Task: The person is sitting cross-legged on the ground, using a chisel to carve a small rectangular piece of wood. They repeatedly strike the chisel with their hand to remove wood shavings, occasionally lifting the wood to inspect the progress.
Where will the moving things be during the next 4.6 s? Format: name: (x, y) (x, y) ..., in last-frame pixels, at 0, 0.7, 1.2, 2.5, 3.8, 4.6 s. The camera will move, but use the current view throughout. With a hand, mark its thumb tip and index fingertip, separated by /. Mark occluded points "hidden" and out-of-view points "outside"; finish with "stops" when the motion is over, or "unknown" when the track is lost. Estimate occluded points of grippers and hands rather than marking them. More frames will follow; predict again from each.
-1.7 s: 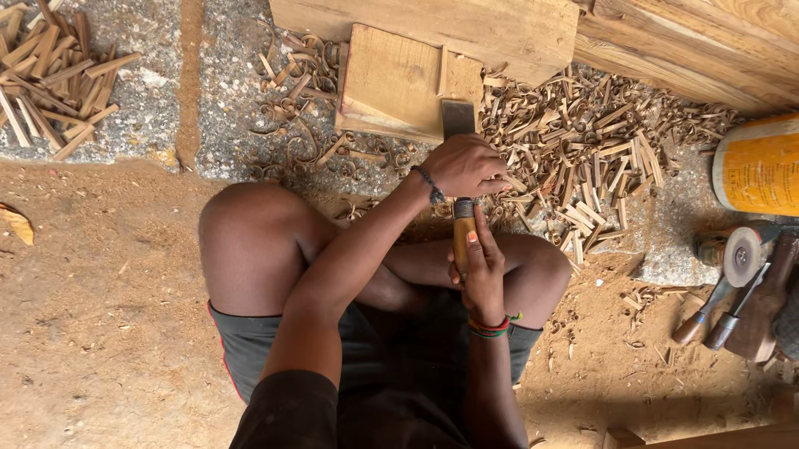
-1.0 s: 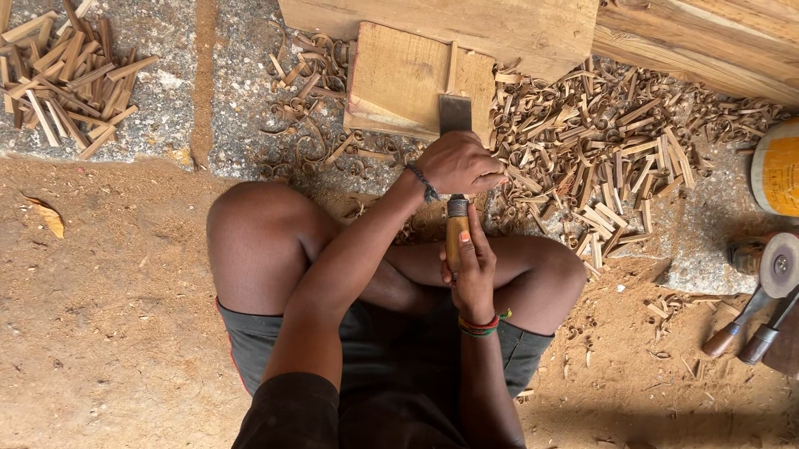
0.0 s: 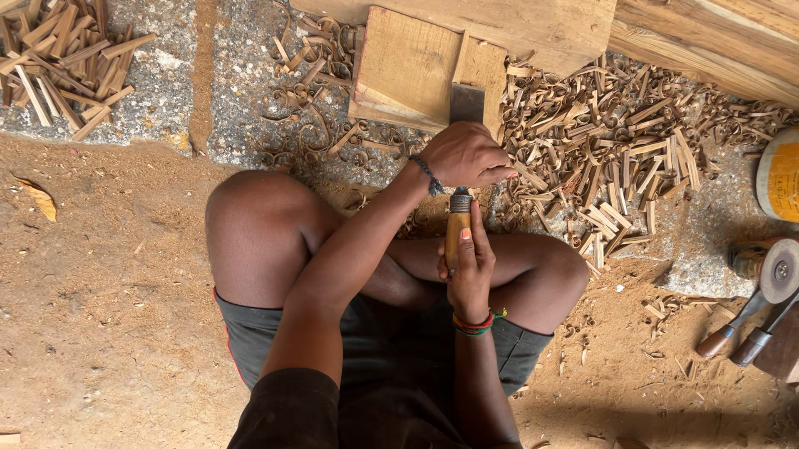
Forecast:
wide chisel with wooden handle: (462, 178) (451, 170) (453, 163) (453, 162) (524, 153) (474, 177)
left hand: (514, 174)/(491, 170) (503, 161)/(474, 161) (506, 152)/(477, 154) (506, 145)/(478, 151) (590, 164)/(558, 158) (528, 177)/(504, 174)
right hand: (468, 228)/(474, 200) (451, 219)/(459, 192) (453, 211)/(462, 187) (454, 207)/(465, 182) (528, 205)/(534, 176) (485, 225)/(488, 197)

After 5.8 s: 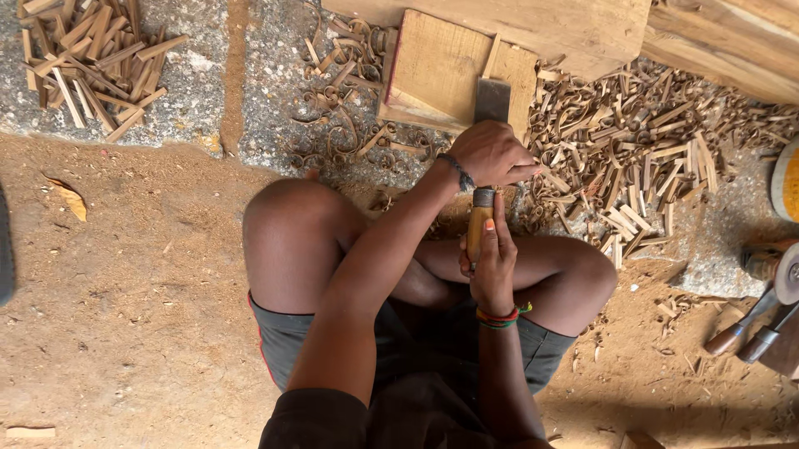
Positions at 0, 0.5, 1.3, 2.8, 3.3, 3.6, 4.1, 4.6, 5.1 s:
wide chisel with wooden handle: (486, 172) (488, 143) (506, 174) (490, 182) (486, 179) (483, 174) (488, 165) (480, 168) (478, 166)
left hand: (538, 175)/(511, 173) (538, 149)/(511, 149) (562, 171)/(531, 169) (541, 180)/(515, 178) (535, 175)/(509, 176) (529, 172)/(502, 173) (531, 160)/(510, 164) (524, 163)/(497, 168) (521, 166)/(497, 169)
right hand: (492, 223)/(497, 195) (493, 195)/(499, 169) (516, 221)/(519, 192) (503, 233)/(505, 205) (494, 230)/(498, 202) (495, 224)/(495, 198) (507, 211)/(504, 189) (489, 215)/(492, 189) (487, 213)/(491, 189)

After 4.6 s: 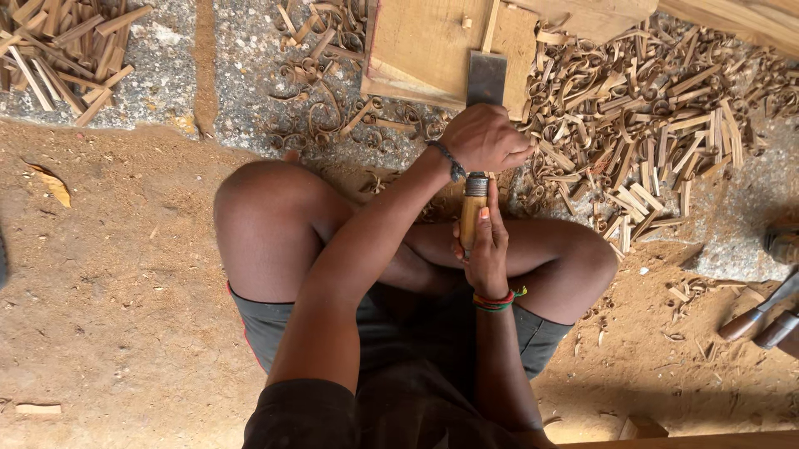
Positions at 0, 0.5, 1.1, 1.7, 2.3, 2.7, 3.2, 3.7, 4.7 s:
wide chisel with wooden handle: (479, 155) (478, 152) (475, 138) (482, 114) (487, 111) (492, 112) (615, 218) (499, 180) (493, 181)
thin rectangular wood strip: (491, 25) (491, 25) (491, 25) (491, 25) (485, 30) (481, 33) (476, 36) (472, 43) (482, 31)
left hand: (529, 149)/(500, 154) (526, 152)/(499, 154) (527, 137)/(497, 140) (543, 118)/(509, 119) (550, 113)/(514, 112) (547, 124)/(525, 111) (471, 84)/(470, 41) (463, 74)/(449, 53) (522, 117)/(523, 62)
right hand: (485, 209)/(492, 178) (483, 206)/(491, 178) (479, 190)/(489, 162) (478, 168)/(493, 144) (480, 158)/(495, 134) (499, 167)/(504, 138) (580, 249)/(590, 223) (490, 236)/(518, 205) (497, 234)/(507, 202)

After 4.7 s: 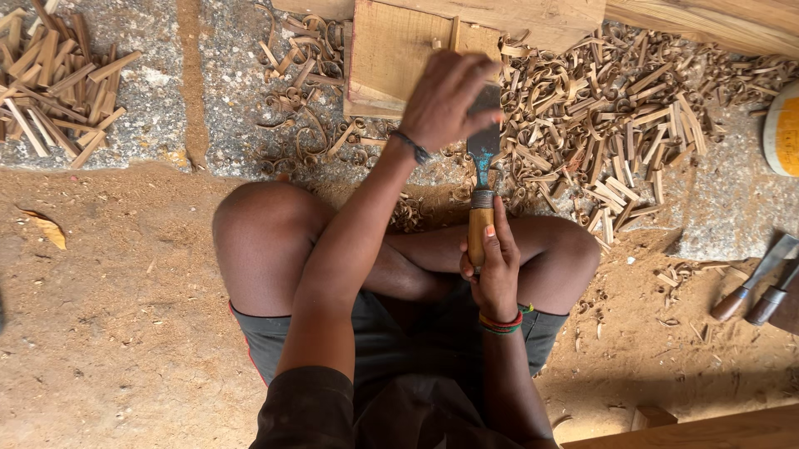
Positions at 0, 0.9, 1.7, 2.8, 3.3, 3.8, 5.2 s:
wide chisel with wooden handle: (482, 177) (468, 170) (459, 165) (456, 161) stops
left hand: (501, 114)/(496, 63) (518, 162)/(497, 153) (511, 163)/(489, 154) (505, 162)/(501, 141) (505, 166)/(502, 139) (503, 166)/(504, 139) (499, 144)/(479, 141)
right hand: (491, 226)/(497, 196) (480, 221)/(484, 193) (466, 220)/(471, 191) (460, 217)/(465, 187) (459, 217)/(464, 188) (458, 218)/(465, 188) (451, 208)/(459, 181)

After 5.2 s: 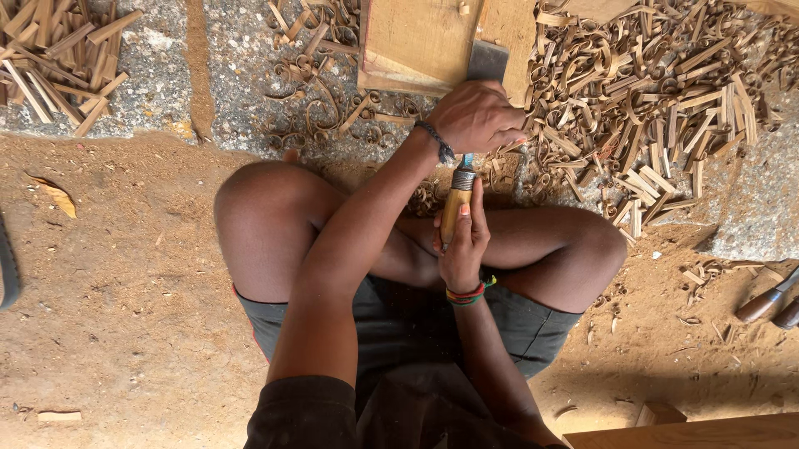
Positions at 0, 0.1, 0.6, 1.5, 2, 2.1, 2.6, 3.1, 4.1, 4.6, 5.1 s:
wide chisel with wooden handle: (469, 148) (473, 143) (487, 144) (492, 110) (496, 163) (484, 166) (483, 161) (476, 157) (507, 119) (514, 174) (509, 159)
left hand: (524, 134)/(502, 130) (528, 127)/(506, 122) (544, 122)/(522, 116) (554, 105)/(529, 94) (558, 166)/(519, 152) (545, 169)/(507, 160) (543, 159)/(517, 151) (537, 145)/(504, 145) (546, 115)/(548, 109) (455, 36)/outside outside
right hand: (466, 203)/(477, 173) (471, 204)/(481, 174) (491, 201)/(502, 172) (488, 172)/(500, 141) (501, 220)/(512, 183) (490, 227)/(500, 190) (489, 219)/(496, 186) (483, 213)/(489, 181) (513, 177)/(522, 140) (494, 232)/(523, 199) (488, 216)/(516, 186)

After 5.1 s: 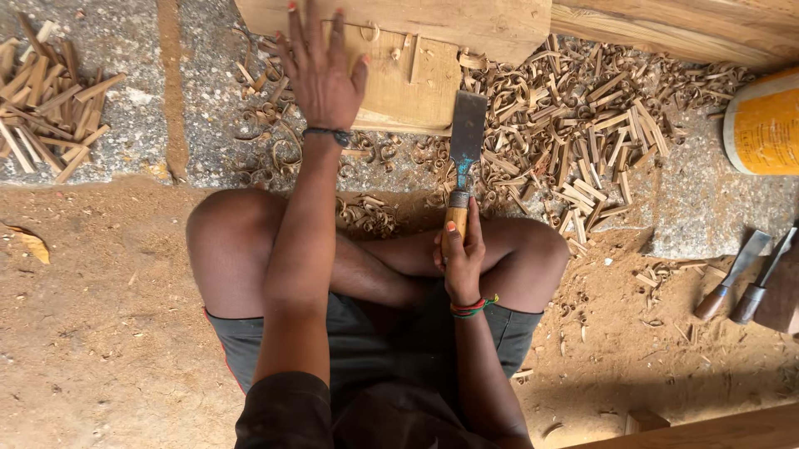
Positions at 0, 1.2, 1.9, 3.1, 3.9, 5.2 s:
wide chisel with wooden handle: (462, 173) (463, 185) (467, 185) (439, 170) (443, 133) (467, 197)
left hand: (362, 56)/(340, 21) (404, 104)/(403, 61) (453, 106)/(434, 44) (484, 146)/(459, 149) (492, 118)/(457, 119) (418, 96)/(411, 75)
right hand: (451, 224)/(473, 197) (442, 237)/(474, 205) (466, 231)/(479, 203) (451, 211)/(452, 188) (447, 177)/(451, 155) (458, 246)/(473, 221)

